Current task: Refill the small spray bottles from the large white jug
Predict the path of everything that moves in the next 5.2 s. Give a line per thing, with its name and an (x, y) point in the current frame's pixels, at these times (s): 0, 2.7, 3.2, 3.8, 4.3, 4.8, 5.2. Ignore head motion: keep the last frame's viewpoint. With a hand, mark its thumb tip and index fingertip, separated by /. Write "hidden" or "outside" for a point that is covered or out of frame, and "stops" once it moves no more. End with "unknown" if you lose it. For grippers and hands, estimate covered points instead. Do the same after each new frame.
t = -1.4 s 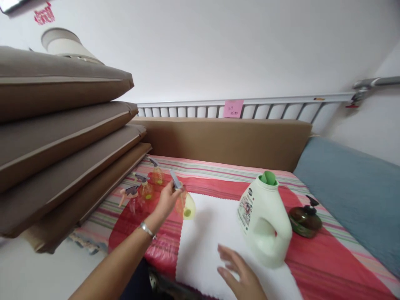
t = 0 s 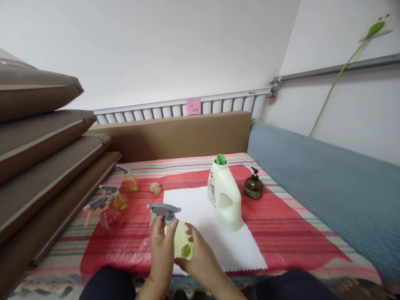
large white jug: (224, 193) (224, 193) (224, 193) (221, 193) (245, 206) (258, 237) (252, 235)
yellow spray bottle: (182, 241) (205, 242) (189, 235) (187, 230) stops
gray trigger spray head: (164, 212) hidden (176, 199) stops
right hand: (179, 261)/(185, 223) (205, 262)/(209, 229) (188, 255)/(194, 224) (225, 198)/(229, 197) (247, 197)/(252, 198) (253, 226)/(252, 217) (242, 224)/(241, 216)

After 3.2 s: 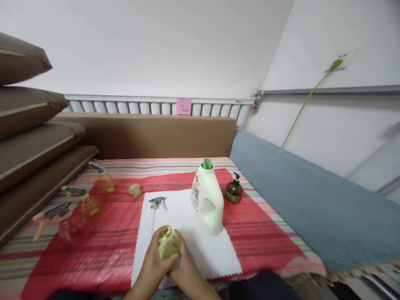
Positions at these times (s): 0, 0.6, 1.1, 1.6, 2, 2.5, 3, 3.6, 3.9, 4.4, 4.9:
large white jug: (207, 197) (205, 198) (225, 215) (234, 249) (228, 247) (225, 245) (224, 244) (223, 242) stops
left hand: (174, 251)/(164, 227) (171, 243)/(165, 224) (172, 247)/(167, 225) stops
right hand: (165, 267)/(175, 231) (209, 204)/(212, 202) (231, 205)/(236, 205) (236, 236)/(234, 226) (225, 234)/(225, 224) (219, 229)/(220, 218) (216, 227)/(218, 216) (213, 224)/(215, 214) stops

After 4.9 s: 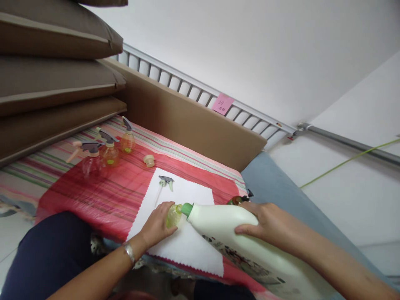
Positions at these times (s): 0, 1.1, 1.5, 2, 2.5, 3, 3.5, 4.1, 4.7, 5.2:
large white jug: (247, 244) (248, 245) (248, 244) (248, 244) (248, 244) (248, 244) (248, 245) (248, 244) (248, 245) (238, 244)

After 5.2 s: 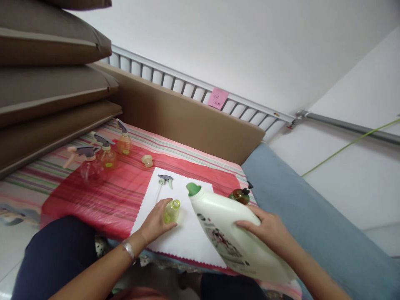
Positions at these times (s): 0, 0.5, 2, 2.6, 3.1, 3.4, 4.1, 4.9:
large white jug: (236, 235) (213, 186) (202, 184) stops
yellow spray bottle: (172, 212) (168, 210) (125, 212) (159, 188) (158, 191) stops
gray trigger spray head: (166, 179) (166, 179) (161, 176) (202, 151) (185, 154) (177, 164) (164, 176) (165, 176)
left hand: (175, 222)/(173, 200) (171, 221)/(167, 195) (128, 220)/(122, 198) (158, 198)/(157, 178) (157, 202)/(157, 181) stops
right hand: (237, 218)/(237, 211) (221, 189)/(226, 198) (157, 175)/(161, 174) (192, 156)/(200, 149) (177, 161)/(187, 152) (170, 170)/(179, 160) (157, 182)/(164, 173) (158, 183)/(162, 176)

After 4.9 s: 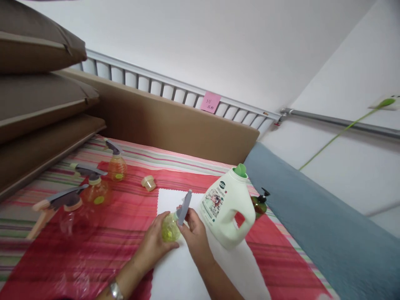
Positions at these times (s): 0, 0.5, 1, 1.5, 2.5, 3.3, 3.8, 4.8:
gray trigger spray head: (184, 208) (184, 209) (184, 209) (184, 207) (184, 209) (181, 206) (185, 206) (169, 212)
left hand: (174, 241)/(169, 213) (174, 240)/(169, 213) (175, 241)/(169, 213) (175, 239)/(168, 212) (174, 239)/(167, 212) (175, 238)/(167, 212) (174, 241)/(168, 212) (166, 222)/(165, 211)
right hand: (178, 221)/(179, 208) (175, 221)/(179, 212) (175, 220)/(176, 208) (175, 218)/(177, 204) (178, 224)/(176, 208) (174, 216)/(174, 208) (191, 237)/(188, 229) (157, 235)/(166, 213)

